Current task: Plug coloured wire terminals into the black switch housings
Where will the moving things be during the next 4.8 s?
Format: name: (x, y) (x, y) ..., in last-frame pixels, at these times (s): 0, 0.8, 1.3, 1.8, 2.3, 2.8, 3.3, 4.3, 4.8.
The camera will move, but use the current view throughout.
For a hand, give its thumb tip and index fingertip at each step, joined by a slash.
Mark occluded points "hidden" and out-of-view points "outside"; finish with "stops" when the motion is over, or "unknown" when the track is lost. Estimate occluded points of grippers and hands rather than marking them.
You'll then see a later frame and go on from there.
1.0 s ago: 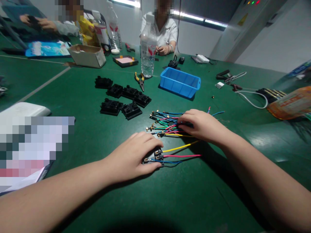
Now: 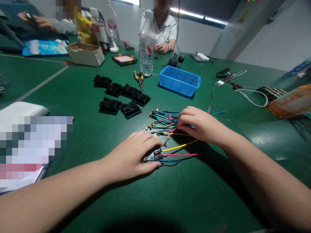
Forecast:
red wire with brass terminal: hidden hidden hidden hidden (174, 123) (177, 121) (209, 108) (167, 133) (162, 138)
left hand: (159, 164)/(162, 149) (159, 164)/(161, 150) (160, 164)/(162, 149) (159, 164)/(162, 149) (160, 164)/(162, 149) (159, 163)/(162, 149) (160, 163)/(162, 148) (160, 157)/(157, 148) (152, 140)/(153, 141)
right hand: (178, 127)/(178, 130) (180, 125)/(182, 129) (185, 116)/(184, 118) (182, 120)/(181, 123) (180, 125)/(179, 127) (183, 118)/(182, 120) (219, 89)/(224, 91) (172, 141)/(164, 137) (173, 144)/(161, 141)

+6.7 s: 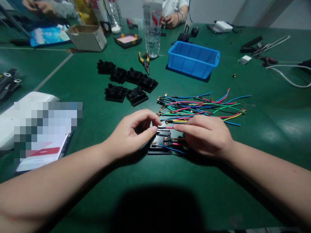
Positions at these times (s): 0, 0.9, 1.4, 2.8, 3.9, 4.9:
black switch housing with attached wires: (160, 144) (160, 144) (160, 144) (162, 143) (162, 144) (166, 146)
red wire with brass terminal: (171, 128) (170, 131) (170, 132) (169, 134) (170, 135) (170, 137)
left hand: (157, 128)/(160, 127) (157, 131)/(161, 129) (158, 133)/(161, 128) (152, 137)/(163, 130) (157, 138)/(162, 132) (159, 137)/(163, 137)
right hand: (185, 133)/(173, 129) (183, 137)/(173, 133) (183, 136)/(173, 133) (182, 139)/(170, 135) (178, 150)/(167, 140) (181, 148)/(170, 140)

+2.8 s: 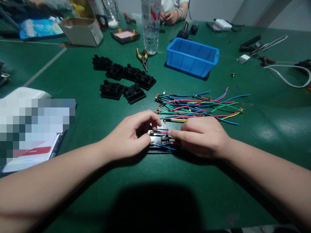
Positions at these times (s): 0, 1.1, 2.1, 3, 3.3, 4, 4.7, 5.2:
left hand: (149, 135)/(160, 129) (154, 137)/(159, 131) (156, 135)/(160, 136) (153, 134)/(158, 135) (149, 134)/(156, 139) (150, 133)/(156, 141) (150, 132)/(156, 139) (150, 131)/(156, 138)
right hand: (180, 138)/(168, 134) (176, 149)/(165, 139) (179, 147)/(168, 139) (179, 147)/(168, 140) (179, 147)/(168, 140) stops

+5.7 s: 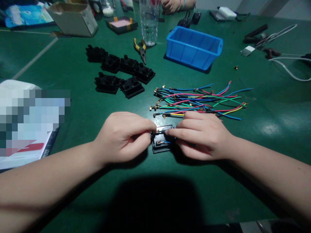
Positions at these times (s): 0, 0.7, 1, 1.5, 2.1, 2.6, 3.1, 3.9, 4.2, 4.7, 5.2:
left hand: (150, 130)/(156, 135) (151, 132)/(156, 136) (151, 133)/(157, 136) (150, 133)/(158, 135) (151, 133)/(160, 134) (151, 133)/(160, 136) (158, 134)/(160, 128) (155, 130)/(155, 130) stops
right hand: (178, 141)/(166, 135) (177, 142)/(167, 134) (178, 142)/(167, 134) (178, 142)/(167, 135) (178, 142)/(167, 135) (178, 142)/(166, 135) (177, 141)/(167, 134) (178, 142)/(172, 137) (178, 141)/(168, 138) (177, 140)/(166, 138) (179, 148)/(169, 145)

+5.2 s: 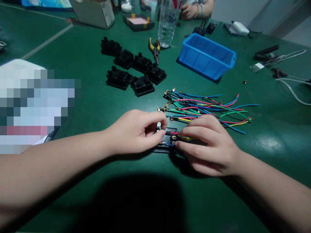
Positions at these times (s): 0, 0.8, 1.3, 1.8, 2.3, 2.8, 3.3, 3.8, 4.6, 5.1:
left hand: (163, 133)/(163, 133) (164, 133)/(163, 134) (168, 137)/(160, 133) (167, 126)/(158, 130) (166, 124)/(152, 130) (165, 124)/(150, 130) (162, 123)/(147, 130) stops
right hand: (186, 154)/(176, 149) (185, 152)/(174, 147) (182, 150)/(174, 144) (175, 149)/(172, 135) (176, 147)/(172, 131) (176, 149)/(173, 131) (179, 149)/(174, 131) (177, 148)/(175, 132) (177, 146)/(175, 137) (179, 147)/(174, 137)

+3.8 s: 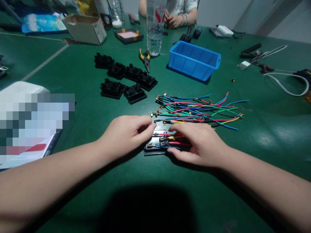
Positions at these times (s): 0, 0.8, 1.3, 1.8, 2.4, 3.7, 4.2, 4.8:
left hand: (155, 127)/(142, 136) (156, 126)/(143, 136) (155, 126)/(142, 135) (154, 126)/(142, 135) (155, 125)/(145, 134) (142, 128)/(151, 130) (142, 129)/(148, 134) (152, 137)/(161, 138)
right hand: (170, 150)/(168, 134) (170, 149)/(169, 139) (172, 149)/(167, 140) (170, 146)/(166, 138) (170, 147)/(168, 139) (175, 143)/(164, 134) stops

